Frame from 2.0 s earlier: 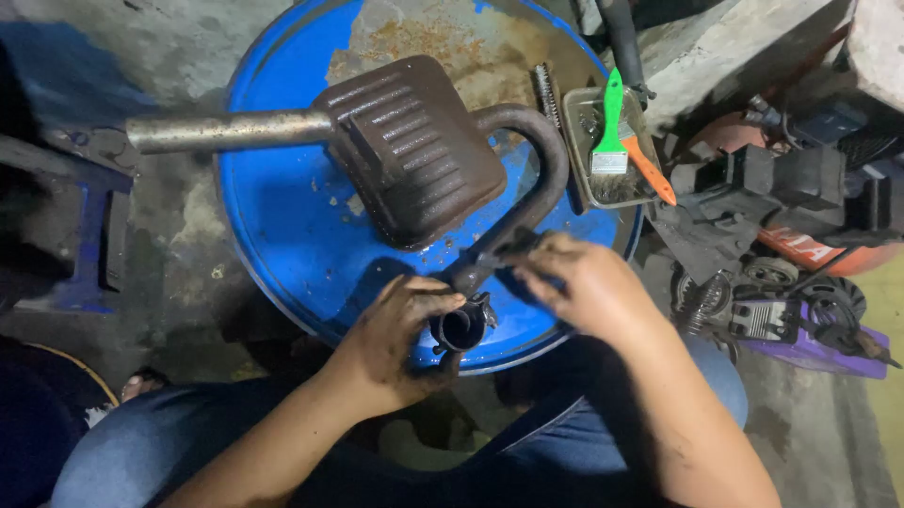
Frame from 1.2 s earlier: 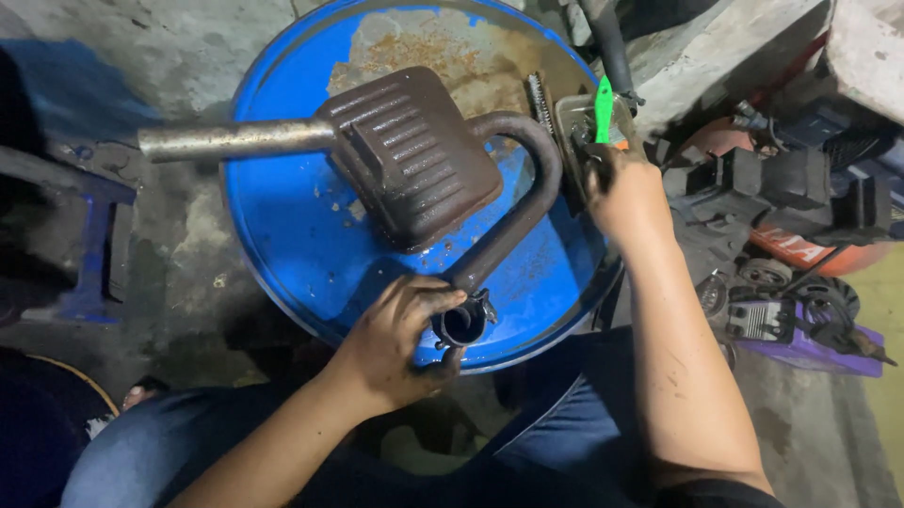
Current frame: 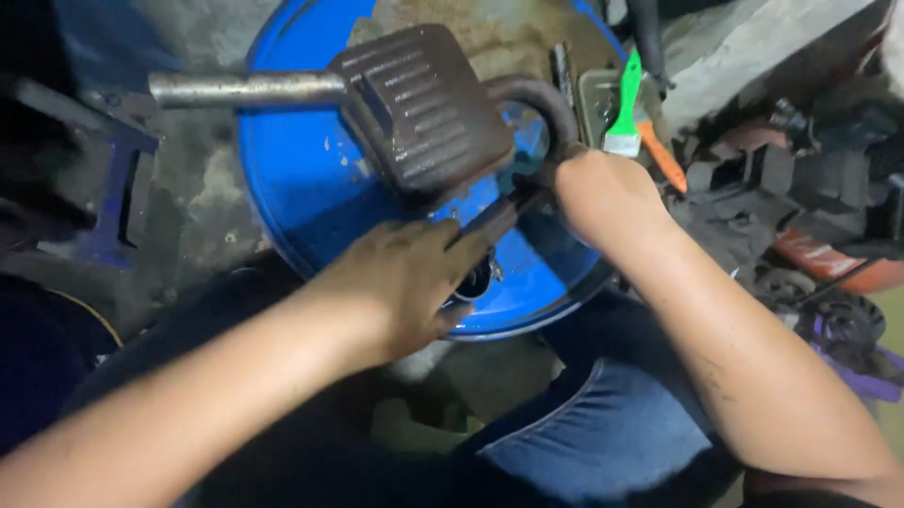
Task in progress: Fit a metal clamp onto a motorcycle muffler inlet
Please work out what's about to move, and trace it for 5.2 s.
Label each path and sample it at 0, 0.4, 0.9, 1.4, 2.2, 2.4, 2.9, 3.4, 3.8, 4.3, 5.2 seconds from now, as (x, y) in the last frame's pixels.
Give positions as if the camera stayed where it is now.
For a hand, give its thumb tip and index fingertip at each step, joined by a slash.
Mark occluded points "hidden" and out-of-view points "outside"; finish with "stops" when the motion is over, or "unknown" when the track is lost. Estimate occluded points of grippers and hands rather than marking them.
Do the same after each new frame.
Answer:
rusty motorcycle muffler with curved pipe: (427, 113) (420, 121) (406, 111) (402, 112) (419, 112) stops
small dark scrubbing brush: (537, 183) (528, 201) (521, 217) (518, 218) (526, 208) (594, 140) (619, 137) (517, 212) (540, 192) (579, 161) (528, 195)
left hand: (467, 311)/(490, 239) (470, 322)/(475, 253) (471, 317)/(486, 244) (470, 317)/(469, 252) (461, 321)/(467, 262) (460, 324)/(465, 267) (461, 321)/(457, 268) (458, 316)/(463, 263) (460, 316)/(476, 257) stops
right hand: (574, 186)/(576, 187) (561, 206)/(563, 201) (542, 217)/(530, 211) (539, 218)/(522, 211) (533, 207)/(531, 203) (588, 161)/(611, 158) (628, 161)/(629, 150) (537, 209)/(523, 205) (563, 216)/(567, 219) (603, 190)/(613, 184) (538, 213)/(541, 207)

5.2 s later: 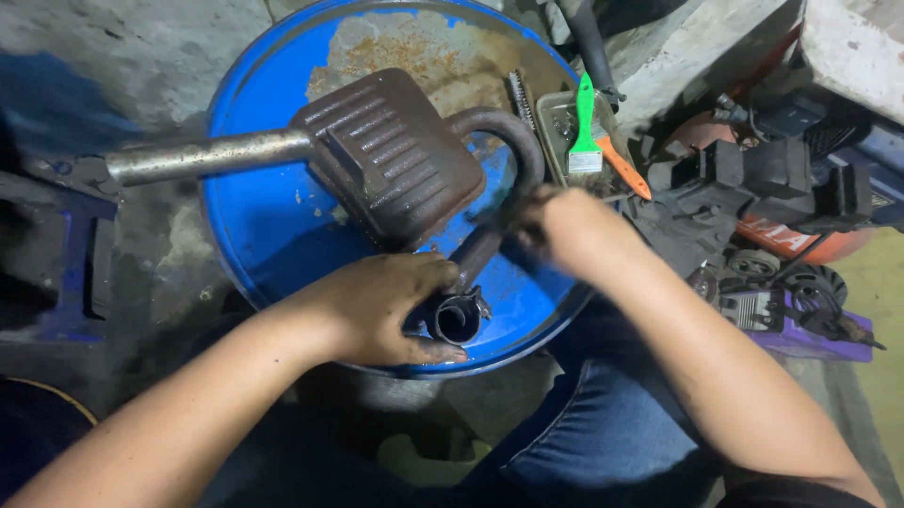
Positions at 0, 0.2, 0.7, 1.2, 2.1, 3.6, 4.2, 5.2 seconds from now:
small dark scrubbing brush: (506, 219) (478, 257) (482, 256) (498, 237) (508, 215) (512, 203) (479, 246) (540, 194)
right hand: (518, 236)/(520, 229) (493, 265)/(482, 262) (497, 260)/(494, 257) (512, 243)/(515, 235) (524, 217)/(512, 212) (525, 207)/(514, 202) (492, 247)/(483, 244) (561, 201)/(559, 194)

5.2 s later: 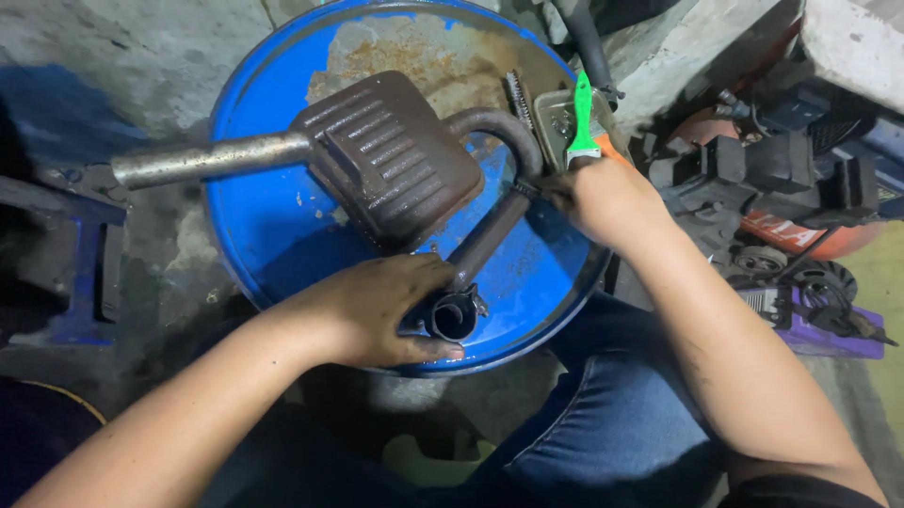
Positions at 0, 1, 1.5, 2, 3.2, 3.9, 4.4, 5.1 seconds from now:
small dark scrubbing brush: (537, 190) (468, 269) (522, 199) (539, 184) (466, 274) (467, 272) (492, 229) (496, 218)
right hand: (558, 197)/(556, 190) (474, 274)/(473, 269) (563, 219)/(567, 222) (554, 203)/(567, 197) (470, 280)/(467, 279) (486, 278)/(479, 276) (526, 252)/(510, 240) (527, 240)/(532, 248)

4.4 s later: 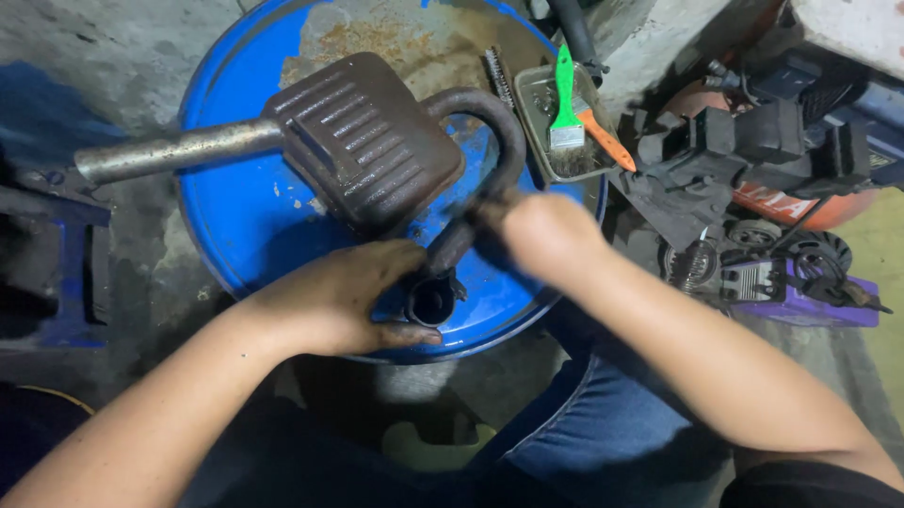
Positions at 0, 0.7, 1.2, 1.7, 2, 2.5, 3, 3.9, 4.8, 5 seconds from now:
small dark scrubbing brush: (477, 213) (481, 201) (527, 163) (452, 250) (525, 155) (475, 203) (453, 255) (470, 207) (509, 181) (457, 245)
right hand: (513, 235)/(497, 223) (513, 223)/(519, 230) (532, 170)/(537, 172) (473, 252)/(454, 256) (542, 175)/(531, 168) (493, 210)/(484, 205) (461, 264)/(452, 265) (490, 217)/(473, 214) (533, 201)/(528, 194) (482, 255)/(470, 255)

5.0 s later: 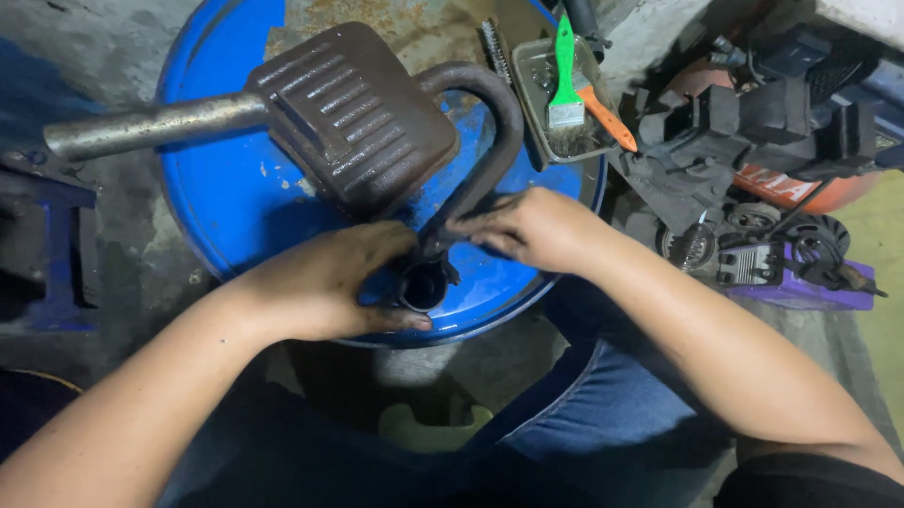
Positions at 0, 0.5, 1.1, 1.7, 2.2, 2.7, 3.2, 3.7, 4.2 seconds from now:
small dark scrubbing brush: (452, 230) (476, 181) (492, 178) (466, 228) (457, 241) (460, 241) (467, 236) (579, 100) (557, 120)
left hand: (418, 324)/(417, 242) (419, 325)/(417, 245) (418, 330)/(419, 248) (414, 334)/(425, 256) (409, 334)/(424, 261) (415, 331)/(418, 250) (420, 338)/(421, 251) (415, 335)/(416, 256) (412, 333)/(413, 250)
right hand: (477, 240)/(465, 241) (500, 198)/(492, 188) (516, 191)/(514, 190) (501, 239)/(517, 245) (476, 249)/(484, 247) (476, 241)/(475, 240) (482, 238)/(473, 237) (590, 122)/(586, 108) (563, 135)/(571, 136)

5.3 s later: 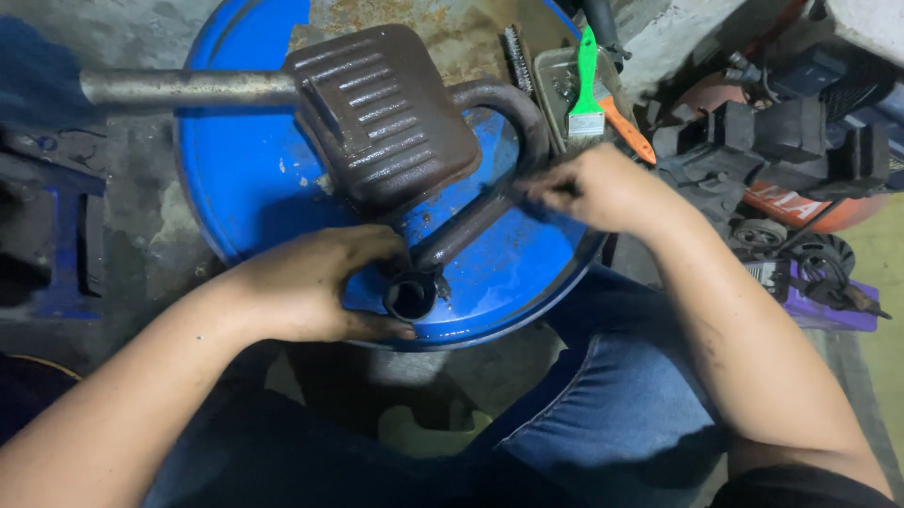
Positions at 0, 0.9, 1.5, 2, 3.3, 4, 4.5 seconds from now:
rusty motorcycle muffler with curved pipe: (390, 121) (375, 126) (372, 124) stops
small dark scrubbing brush: (520, 190) (523, 176) (485, 200) (467, 261) (473, 250) (465, 253) (457, 254)
left hand: (406, 341)/(416, 263) (423, 341)/(423, 261) (405, 340)/(409, 272) (440, 340)/(438, 275) (447, 343)/(434, 239) (445, 340)/(440, 235) (444, 343)/(442, 226)
right hand: (537, 197)/(527, 192) (541, 203)/(545, 194) (499, 215)/(500, 205) (474, 266)/(460, 266) (489, 257)/(470, 257) (476, 257)/(454, 251) (468, 259)/(446, 250)

